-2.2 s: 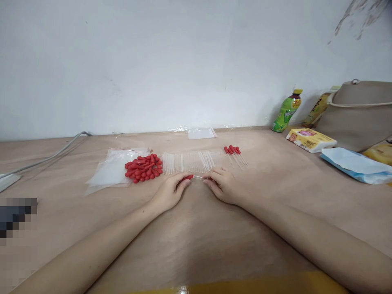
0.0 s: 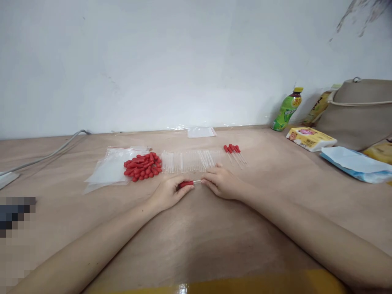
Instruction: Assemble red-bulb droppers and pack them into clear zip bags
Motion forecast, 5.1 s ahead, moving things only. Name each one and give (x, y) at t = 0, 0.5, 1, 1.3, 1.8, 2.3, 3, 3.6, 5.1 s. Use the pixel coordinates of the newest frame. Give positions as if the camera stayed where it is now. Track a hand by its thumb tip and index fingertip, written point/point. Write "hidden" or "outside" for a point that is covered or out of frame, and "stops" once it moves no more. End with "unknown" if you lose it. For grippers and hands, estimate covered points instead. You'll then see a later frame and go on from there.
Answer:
red rubber bulb: (186, 184) (231, 141) (236, 150) stops
clear glass dropper tube: (198, 182) (238, 149) hidden hidden hidden (243, 159) stops
red rubber bulb: hidden hidden hidden hidden hidden hidden (186, 171) (187, 173) (191, 180)
clear glass dropper tube: hidden hidden hidden (219, 159) (219, 150) (206, 164) (203, 166) (201, 170) (200, 179)
left hand: (193, 186)/(193, 184) (189, 184)/(192, 182) (189, 185)/(192, 182) (189, 185)/(192, 182) (174, 164)/(173, 163) (156, 151)/(156, 154) (182, 171)/(187, 168) (191, 175)/(191, 176) (194, 183)/(196, 182)
right hand: (203, 182)/(203, 184) (235, 149)/(240, 155) (231, 152)/(234, 157) (222, 157)/(225, 160) (222, 152)/(223, 155) (209, 169)/(208, 167) (210, 166)/(207, 167) (208, 173)/(205, 172) (204, 179)/(206, 183)

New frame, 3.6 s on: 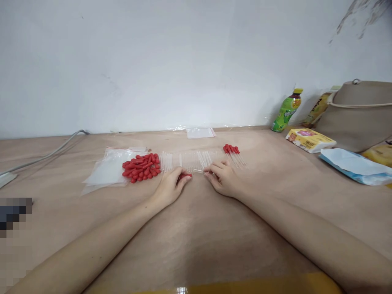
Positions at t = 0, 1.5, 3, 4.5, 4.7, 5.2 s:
red rubber bulb: (186, 175) (190, 181) (235, 149) stops
clear glass dropper tube: (200, 171) (199, 181) (239, 156) (242, 161) stops
red rubber bulb: hidden hidden hidden (150, 153) (176, 162) (189, 177)
clear glass dropper tube: hidden hidden hidden (208, 170) (205, 171) (200, 177)
left hand: (190, 176)/(190, 177) (193, 185)/(195, 183) (191, 182)/(194, 176) (156, 152)/(153, 151) (179, 165)/(177, 164) (193, 180)/(193, 179)
right hand: (207, 174)/(205, 174) (203, 180)/(205, 184) (232, 152)/(237, 156) (215, 172)/(212, 170) (213, 175)/(208, 172) (209, 180)/(202, 178)

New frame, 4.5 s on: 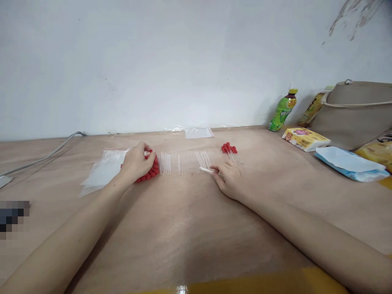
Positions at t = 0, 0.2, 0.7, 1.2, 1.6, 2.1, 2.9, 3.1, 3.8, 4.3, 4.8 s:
red rubber bulb: (149, 154) (174, 163) (188, 177) (190, 183) (189, 184) (188, 181) (188, 183) (191, 179) (233, 150) stops
clear glass dropper tube: (206, 170) (203, 171) (198, 177) (200, 181) (199, 182) (199, 179) (197, 181) (201, 178) (238, 157) hidden hidden
left hand: (155, 153)/(152, 152) (177, 166)/(176, 164) (192, 180)/(192, 180) (193, 184)/(195, 185) (194, 185)/(194, 185) (193, 185)/(193, 180) (194, 184)/(196, 183) (193, 183)/(195, 173) (192, 182)/(194, 176) (192, 182)/(194, 179) (162, 160)/(161, 160)
right hand: (213, 172)/(211, 170) (212, 175)/(206, 172) (207, 179)/(201, 178) (207, 181)/(200, 180) (207, 181)/(203, 183) (206, 181)/(203, 179) (203, 180)/(206, 186) (207, 176)/(207, 180) (237, 153)/(238, 156) (226, 155)/(226, 158) (215, 159)/(218, 158)

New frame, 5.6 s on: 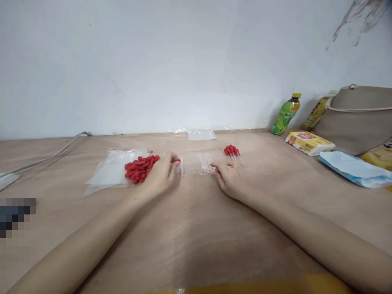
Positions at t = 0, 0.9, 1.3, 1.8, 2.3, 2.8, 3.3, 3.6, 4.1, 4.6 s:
red rubber bulb: (176, 161) (193, 178) (195, 183) (192, 181) (192, 183) (193, 181) (237, 144) (235, 148) stops
clear glass dropper tube: (208, 167) (202, 179) (203, 182) (204, 180) (203, 183) (202, 181) (243, 153) (240, 157) (241, 159) (242, 162)
left hand: (176, 162)/(177, 162) (195, 180)/(197, 180) (197, 185)/(200, 185) (197, 184)/(198, 183) (197, 186)/(199, 185) (197, 185)/(198, 180) (196, 185)/(196, 183) (196, 185)/(196, 184) (196, 185)/(196, 184) (179, 168)/(176, 170)
right hand: (214, 172)/(210, 168) (210, 181)/(205, 181) (210, 181)/(204, 182) (212, 181)/(210, 183) (208, 182)/(207, 184) (207, 181)/(208, 185) (242, 150)/(245, 157) (238, 154)/(241, 160) (219, 160)/(223, 164) (210, 158)/(214, 165)

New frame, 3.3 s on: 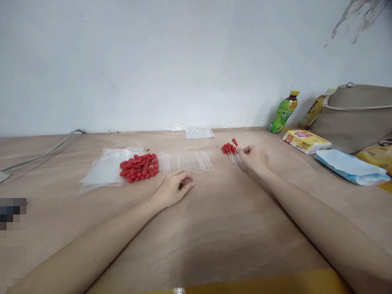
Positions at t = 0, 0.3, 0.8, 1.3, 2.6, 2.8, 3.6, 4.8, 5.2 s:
clear glass dropper tube: (241, 151) (237, 155) (238, 157) stops
red rubber bulb: hidden hidden hidden hidden (182, 175) (187, 176) (191, 184) (192, 182) (240, 139)
clear glass dropper tube: hidden hidden hidden (205, 161) (203, 173) (200, 175) (201, 182) (202, 182) (245, 149)
left hand: (193, 184)/(193, 182) (193, 184)/(193, 183) (193, 184)/(194, 183) (176, 167)/(173, 168) (186, 177)/(187, 170) (190, 179)/(191, 177) (194, 185)/(196, 187) (194, 184)/(197, 173) (193, 183)/(196, 175)
right hand: (240, 149)/(242, 156) (236, 152)/(239, 158) (217, 158)/(221, 163) (207, 157)/(211, 164) (210, 177)/(207, 172) (208, 179)/(204, 177) (207, 181)/(204, 182) (208, 181)/(209, 187) (243, 147)/(244, 150)

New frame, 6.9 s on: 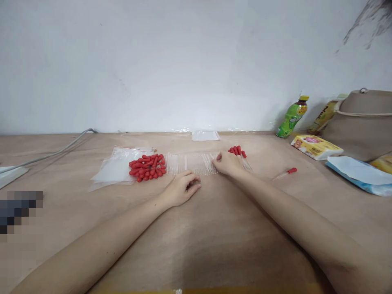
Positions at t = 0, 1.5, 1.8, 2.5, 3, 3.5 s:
red rubber bulb: hidden (154, 148) (196, 186) (198, 179) (198, 184) (196, 186)
clear glass dropper tube: (214, 162) (216, 168) (216, 168) (208, 179) (208, 183) (206, 185)
left hand: (200, 185)/(202, 183) (154, 151)/(154, 149) (192, 187)/(196, 185) (198, 181)/(201, 180) (199, 185)/(203, 187) (200, 188)/(203, 188)
right hand: (215, 160)/(218, 162) (223, 173)/(220, 173) (223, 172)/(221, 173) (216, 183)/(208, 180) (215, 184)/(206, 183) (214, 185)/(210, 187)

